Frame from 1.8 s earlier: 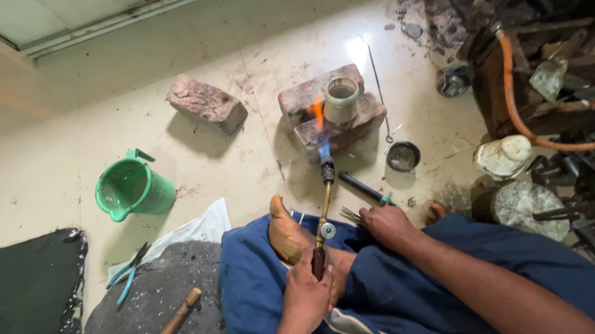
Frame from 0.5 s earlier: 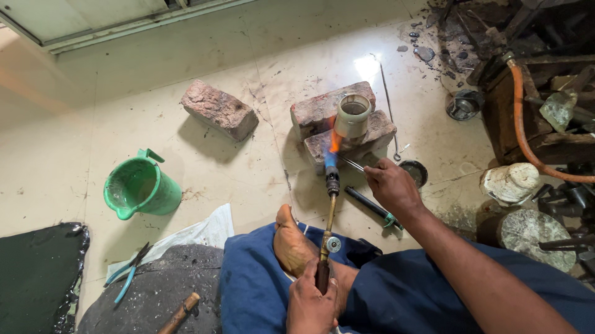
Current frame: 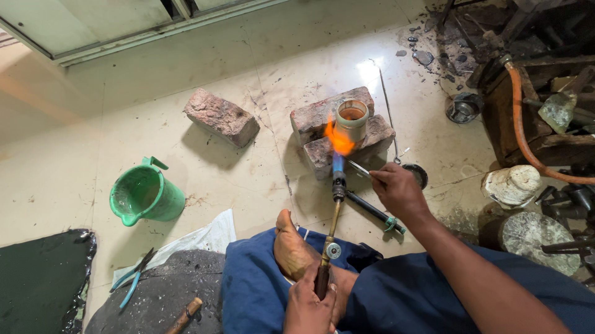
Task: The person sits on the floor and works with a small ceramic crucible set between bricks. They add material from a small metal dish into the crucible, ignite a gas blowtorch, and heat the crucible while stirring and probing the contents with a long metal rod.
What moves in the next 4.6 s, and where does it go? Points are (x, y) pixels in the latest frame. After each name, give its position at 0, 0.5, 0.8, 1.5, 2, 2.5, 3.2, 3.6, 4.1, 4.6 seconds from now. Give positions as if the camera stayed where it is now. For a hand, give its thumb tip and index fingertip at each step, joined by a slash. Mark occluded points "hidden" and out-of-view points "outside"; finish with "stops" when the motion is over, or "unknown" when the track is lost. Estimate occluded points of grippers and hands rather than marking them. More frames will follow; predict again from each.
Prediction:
brass gas blowtorch: (330, 238) (330, 219) (319, 225) (318, 223) (320, 222) (321, 222) (331, 233) (329, 212) (339, 214) (339, 215)
metal tweezers: (364, 172) (376, 154) (385, 159) (425, 187) (424, 186) (425, 185) (386, 155) (387, 138) stops
left hand: (333, 284)/(320, 259) (338, 267)/(330, 248) (334, 269)/(325, 250) (334, 271)/(325, 250) (334, 270)/(326, 249) (335, 273)/(327, 250) (341, 282)/(332, 259) (342, 261)/(335, 242) (348, 266)/(341, 246) (347, 266)/(340, 247)
right hand: (372, 178)/(369, 172) (388, 163)/(385, 158) (399, 168)/(395, 161) (443, 189)/(441, 195) (436, 190)/(436, 195) (437, 191)/(433, 189) (398, 170)/(396, 160) (405, 152)/(399, 142) (401, 151)/(394, 141) (399, 149)/(391, 139)

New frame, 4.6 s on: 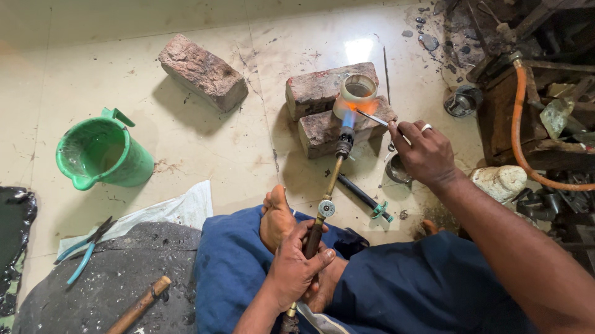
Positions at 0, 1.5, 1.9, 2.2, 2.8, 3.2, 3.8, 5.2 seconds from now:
brass gas blowtorch: (328, 198) (327, 210) (327, 208) (327, 208) (327, 209) (316, 208) (307, 208) (324, 192)
metal tweezers: (382, 122) (391, 124) (380, 126) (382, 121) (380, 121) (371, 139) (351, 153) (375, 140)
left hand: (333, 252)/(326, 231) (331, 265)/(326, 242) (331, 265)/(326, 242) (331, 265)/(326, 243) (332, 265)/(327, 242) (325, 265)/(319, 239) (320, 264)/(312, 239) (331, 249)/(323, 227)
right hand: (397, 134)/(391, 123) (403, 140)/(402, 134) (397, 144)/(389, 130) (401, 138)/(390, 125) (399, 136)/(391, 124) (380, 150)/(379, 145) (358, 162)/(358, 154) (383, 151)/(381, 143)

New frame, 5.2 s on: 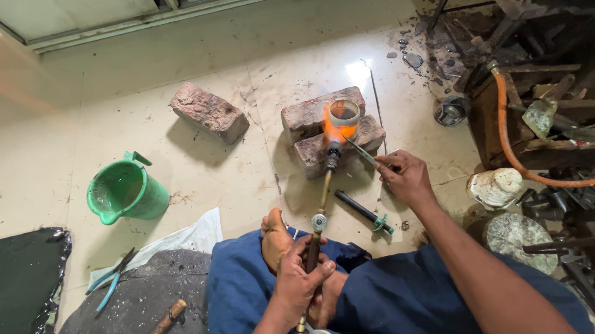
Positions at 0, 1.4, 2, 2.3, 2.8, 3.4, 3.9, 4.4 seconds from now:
metal tweezers: (368, 157) (370, 146) stops
right hand: (377, 166)/(374, 159) (382, 156)/(382, 150) stops

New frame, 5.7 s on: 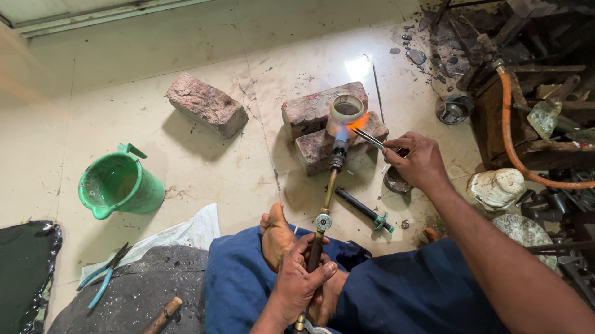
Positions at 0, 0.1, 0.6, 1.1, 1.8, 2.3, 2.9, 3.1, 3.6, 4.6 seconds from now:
metal tweezers: (376, 142) (376, 142) (377, 143) (388, 150) (380, 167) (370, 163) (367, 163) (376, 160) (367, 162) (377, 153)
left hand: (334, 264)/(326, 243) (334, 264)/(326, 243) (335, 264)/(328, 243) (334, 271)/(326, 248) (333, 275)/(326, 251) (336, 276)/(328, 252) (335, 275)/(328, 251) stops
right hand: (386, 151)/(386, 144) (385, 151)/(386, 144) (386, 151)/(386, 146) (397, 162)/(397, 155) (389, 181)/(392, 172) (375, 171)/(376, 168) (371, 170)/(373, 169) (381, 171)/(381, 169) (371, 170)/(373, 167) (386, 164)/(384, 157)

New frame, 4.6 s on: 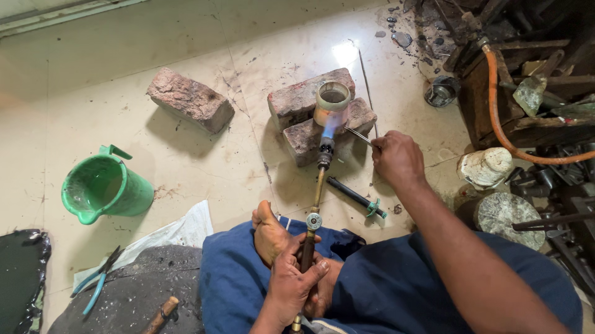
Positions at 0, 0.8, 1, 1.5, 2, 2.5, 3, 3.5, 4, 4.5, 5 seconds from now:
brass gas blowtorch: (315, 210) (313, 206) (312, 205) (313, 205) (313, 206) (314, 211) (300, 218) (302, 233) (313, 219) (310, 204) (305, 205)
metal tweezers: (365, 139) (365, 137) (364, 134) (365, 134) (365, 135) (375, 144) (343, 221) stops
long thin metal rod: (368, 92) (368, 92) (368, 92) (368, 92) (368, 92) (368, 92) (368, 92) (366, 87) (410, 74) (425, 118) (385, 149)
left hand: (325, 263)/(319, 240) (324, 258)/(316, 235) (323, 256)/(315, 234) (325, 257)/(317, 234) (325, 258)/(317, 236) (325, 265)/(318, 240) (318, 269)/(307, 244) (320, 279)/(308, 256) (323, 271)/(315, 247) (322, 258)/(315, 237) (321, 257)/(312, 236)
right hand: (376, 150)/(373, 143) (378, 148)/(375, 142) (376, 145)/(372, 140) (377, 145)/(374, 139) (377, 145)/(375, 140) (384, 161)/(384, 152) (359, 200)/(360, 196) (371, 137)/(379, 120) (431, 107)/(424, 111) (459, 186)/(456, 170) (447, 171)/(441, 163)

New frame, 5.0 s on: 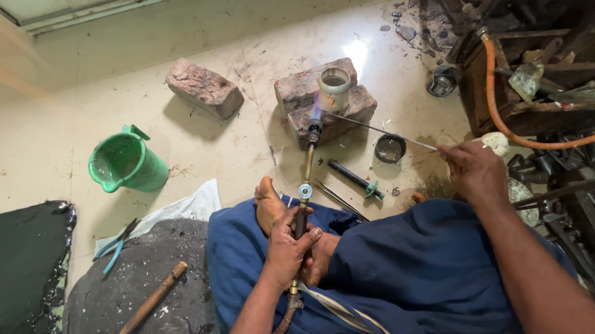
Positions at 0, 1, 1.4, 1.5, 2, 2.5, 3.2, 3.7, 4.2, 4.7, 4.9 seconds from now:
brass gas blowtorch: (306, 183) (300, 184) (302, 183) (305, 184) (307, 184) (308, 184) (307, 184) (308, 184) (312, 198) stops
long thin metal rod: (383, 131) (388, 125) (388, 124) (389, 124) (390, 122) (390, 123) (389, 122) (389, 121) (387, 133) stops
left hand: (319, 231)/(312, 212) (315, 230)/(309, 211) (316, 230)/(310, 211) (317, 231)/(311, 212) (318, 232)/(312, 213) (319, 232)/(313, 213) (319, 232)/(313, 212) (319, 231)/(313, 212) (322, 248)/(315, 229) stops

